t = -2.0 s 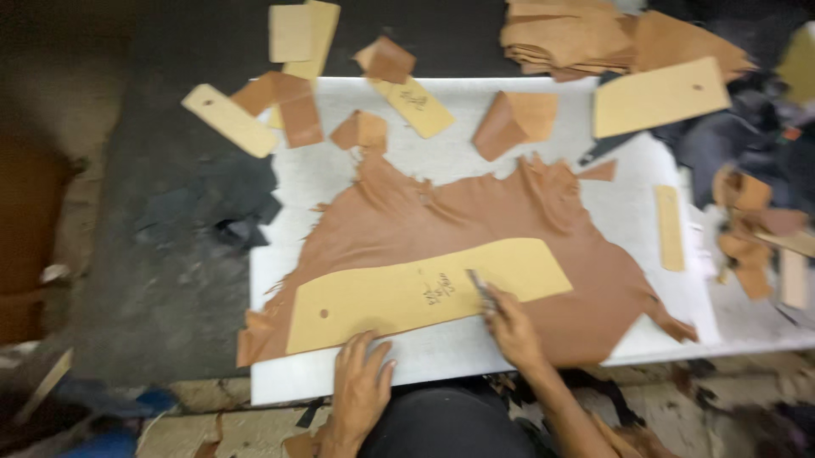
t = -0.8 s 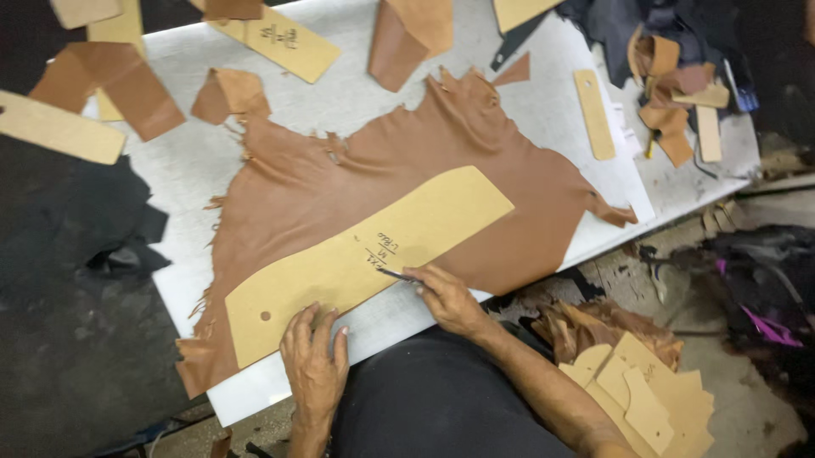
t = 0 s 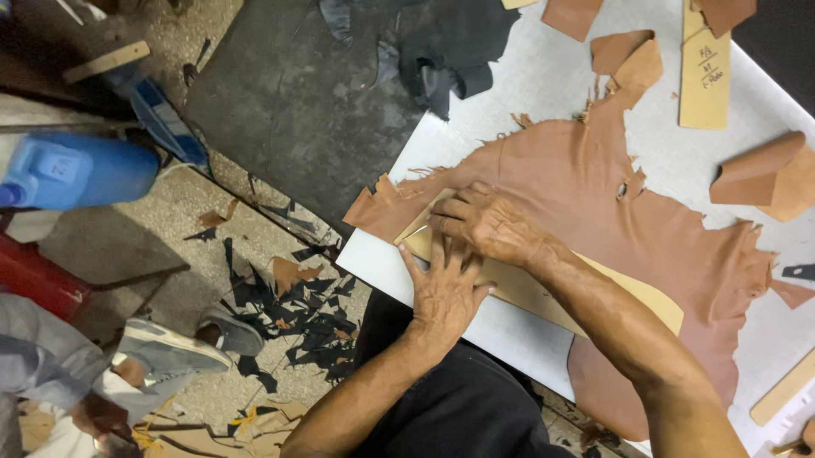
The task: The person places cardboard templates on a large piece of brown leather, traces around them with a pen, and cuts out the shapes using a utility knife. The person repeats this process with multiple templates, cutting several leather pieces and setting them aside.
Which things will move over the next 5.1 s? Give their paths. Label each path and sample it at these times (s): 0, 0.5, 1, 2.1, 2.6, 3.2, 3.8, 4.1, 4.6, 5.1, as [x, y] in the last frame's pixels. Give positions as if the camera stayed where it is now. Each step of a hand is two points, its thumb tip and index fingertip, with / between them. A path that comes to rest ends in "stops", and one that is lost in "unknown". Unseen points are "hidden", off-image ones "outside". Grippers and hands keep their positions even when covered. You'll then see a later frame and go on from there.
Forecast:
metal utility knife: [418, 225] [450, 193] [455, 185] [678, 328] [679, 355] [649, 378] [403, 261] [456, 286] [537, 326] [558, 333]
left hand: [492, 289]/[476, 245] [491, 295]/[483, 246] [496, 275]/[462, 206] [481, 282]/[455, 209] [634, 362]/[667, 334] [566, 315]/[589, 300] [428, 230]/[473, 232] [421, 229]/[469, 231] [437, 234]/[481, 235] [562, 317]/[605, 308]
right hand: [457, 236]/[435, 222] [472, 213]/[448, 188] [485, 210]/[471, 181] [693, 367]/[695, 334] [664, 395]/[687, 370] [651, 413]/[658, 390] [412, 296]/[410, 260] [407, 299]/[404, 264] [563, 359]/[552, 328] [573, 367]/[569, 342]

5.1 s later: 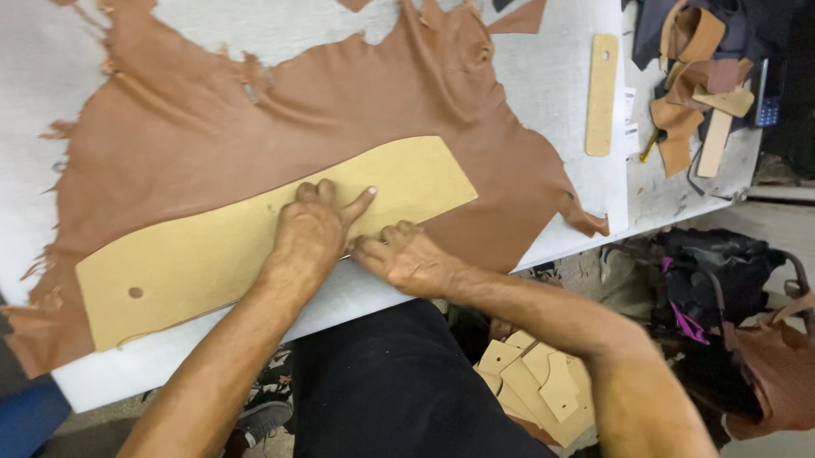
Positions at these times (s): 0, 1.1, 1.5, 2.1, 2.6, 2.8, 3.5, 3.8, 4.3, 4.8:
metal utility knife: [348, 256] [546, 243] [638, 448] [514, 263] [303, 196] [316, 206] outside outside [574, 104] [523, 111]
large curved cardboard template: [270, 239] [522, 261] [717, 358] [612, 381] stops
large brown leather hide: [287, 134] [287, 134] [287, 134] [287, 134] [287, 134] [287, 134] [287, 134] [287, 134] [287, 134] [337, 94]
wide curved leather panel: hidden hidden hidden [331, 230] [234, 224] [244, 228] [467, 92] outside outside outside
left hand: [338, 239]/[370, 191] [356, 281]/[354, 274] [360, 197]/[358, 186] [349, 191]/[345, 184] [131, 288]/[125, 262] [177, 272]/[119, 232] [431, 111]/[422, 93] outside [375, 193]/[367, 184] [380, 231]/[366, 237]
right hand: [390, 268]/[367, 251] [543, 255]/[531, 250] [627, 417]/[622, 414] [508, 259]/[507, 250] [292, 218]/[329, 205] [328, 210]/[331, 201] outside outside [563, 110]/[562, 92] [513, 120]/[523, 116]

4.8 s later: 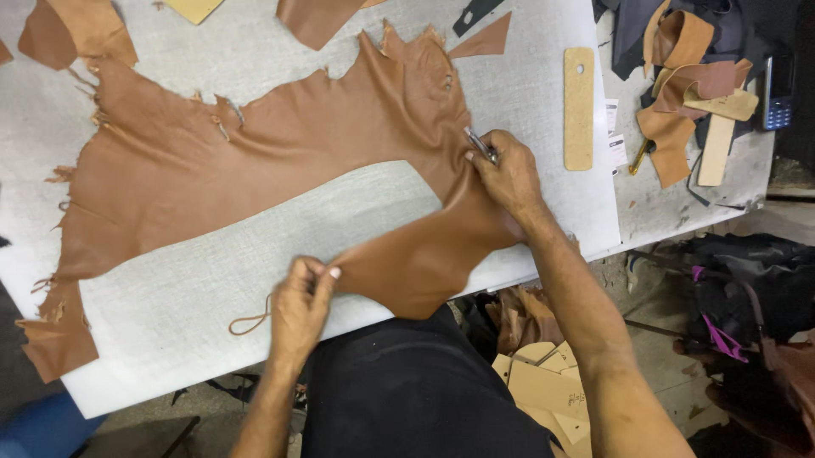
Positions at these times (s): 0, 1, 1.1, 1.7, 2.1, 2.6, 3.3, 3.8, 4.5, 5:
metal utility knife: [480, 144] [489, 279] [504, 251] [467, 165] [460, 173] [465, 162] [476, 136] [481, 172] [485, 163] [508, 227]
large brown leather hide: [299, 140] [324, 135] [331, 138] [313, 144] [307, 156] [309, 146] [320, 120] [311, 149] [302, 147] [289, 193]
long narrow cardboard template: outside outside outside outside outside outside outside outside [77, 77] [369, 318]
left hand: [333, 266]/[322, 271] [307, 342]/[301, 333] [317, 344]/[312, 327] [396, 277]/[366, 232] [468, 298]/[457, 241] [336, 264]/[311, 234] [253, 212]/[243, 185] outside [61, 160]/[78, 149] [333, 323]/[309, 299]
right hand: [469, 153]/[482, 149] [485, 291]/[498, 296] [496, 261]/[505, 253] [477, 173]/[484, 166] [468, 163]/[472, 158] [476, 157]/[477, 155] [480, 137]/[486, 135] [478, 170]/[487, 168] [486, 159]/[491, 158] [497, 223]/[497, 216]

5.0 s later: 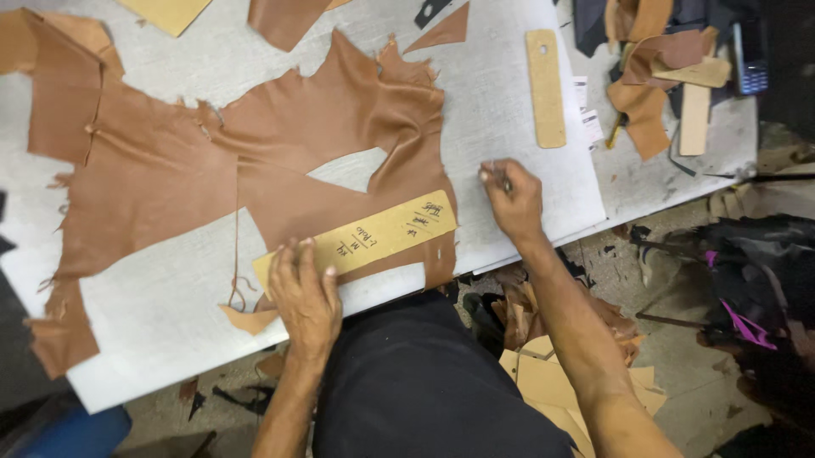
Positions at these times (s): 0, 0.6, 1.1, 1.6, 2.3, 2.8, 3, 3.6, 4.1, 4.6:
metal utility knife: [499, 179] [439, 244] [458, 162] [478, 160] [515, 181] [455, 237] [471, 223] [468, 222] [300, 241] [448, 176]
long narrow cardboard template: [359, 242] [366, 230] [369, 239] [361, 233] [365, 233] [376, 233] [388, 220] [370, 225] [379, 224] [379, 224]
left hand: [331, 266]/[308, 238] [346, 297]/[326, 266] [370, 292]/[345, 250] [439, 263]/[430, 208] [453, 266]/[434, 208] [398, 256]/[393, 225] [313, 286]/[305, 268] [308, 288]/[303, 274] [397, 293]/[361, 254] [384, 298]/[366, 261]
right hand: [489, 176]/[489, 170] [450, 240]/[441, 216] [457, 172]/[470, 168] [475, 164]/[479, 162] [507, 190]/[511, 186] [477, 232]/[459, 211] [490, 221]/[472, 196] [469, 223]/[465, 198] [337, 246]/[307, 229] [475, 177]/[448, 165]

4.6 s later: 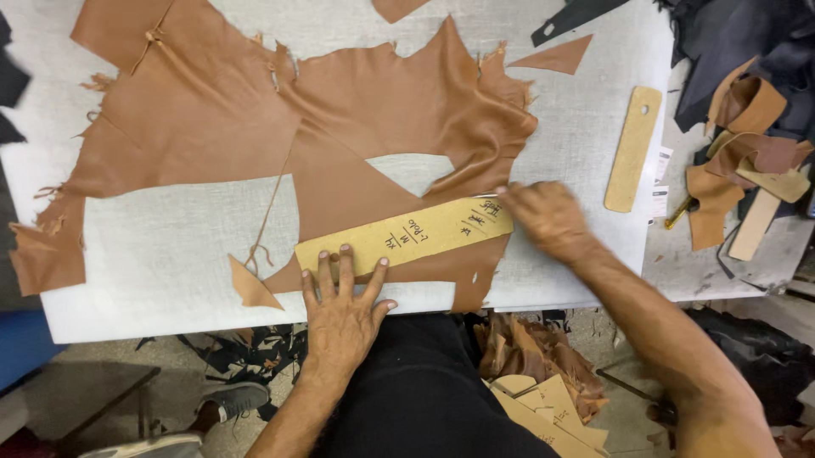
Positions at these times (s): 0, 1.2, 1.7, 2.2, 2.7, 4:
metal utility knife: [489, 195] [345, 294] [439, 260] [527, 227] [512, 245] hidden
long narrow cardboard template: [407, 235] [407, 235] [407, 235] [407, 235] [407, 235] outside
left hand: [395, 304]/[384, 261] [376, 238]/[414, 219] [340, 239]/[392, 223] [408, 243]/[430, 217] [463, 236]/[487, 206] [442, 220]/[439, 215]
right hand: [516, 203]/[493, 184] [365, 324]/[353, 297] [414, 283]/[391, 259] [550, 245]/[541, 223] [518, 273]/[517, 245] [791, 175]/[809, 158]

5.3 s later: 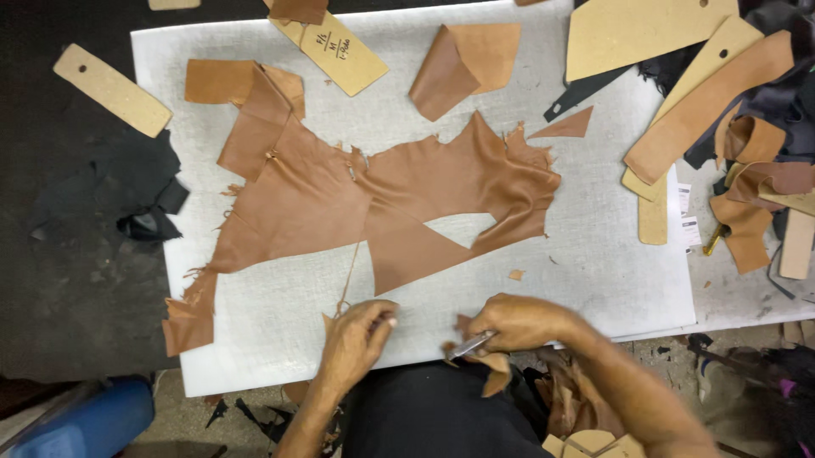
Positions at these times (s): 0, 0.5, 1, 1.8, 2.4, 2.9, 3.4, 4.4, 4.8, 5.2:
metal utility knife: [470, 345] [379, 267] [399, 98] [560, 221] [551, 252] [564, 219] [526, 283] [569, 205] [557, 208] [550, 232]
large brown leather hide: [388, 188] [388, 188] [388, 188] [413, 184] [386, 202] [386, 194] [392, 197] [382, 198] [373, 197] [375, 213]
angular brown leather offcut: [488, 363] [390, 238] outside hidden hidden hidden hidden hidden hidden hidden
small pointed leather scraps: [331, 328] [345, 335] [98, 295] stops
triangular brown leather piece: [405, 252] [405, 252] [405, 252] [430, 249] [421, 293] [434, 292] [451, 294] [441, 282] [435, 290] [435, 290]
small rectangular cardboard template: [174, 4] [174, 4] [174, 4] [174, 4] [174, 4] [174, 4] [174, 4] [174, 4] [174, 4] outside
left hand: [392, 321]/[395, 310] [331, 345]/[333, 338] [252, 293]/[235, 283] [418, 290]/[429, 270] [406, 313]/[401, 309] [407, 299]/[390, 304] [391, 285]/[386, 279] [488, 339]/[485, 279] [429, 240]/[435, 202] [204, 10]/outside
right hand: [470, 352]/[474, 351] [405, 272]/[401, 271] [433, 109]/[410, 83] [554, 235]/[564, 241] [537, 259]/[547, 251] [554, 220]/[565, 225] [537, 300]/[532, 280] [557, 210]/[569, 221] [551, 210]/[562, 211] [540, 228]/[552, 230]

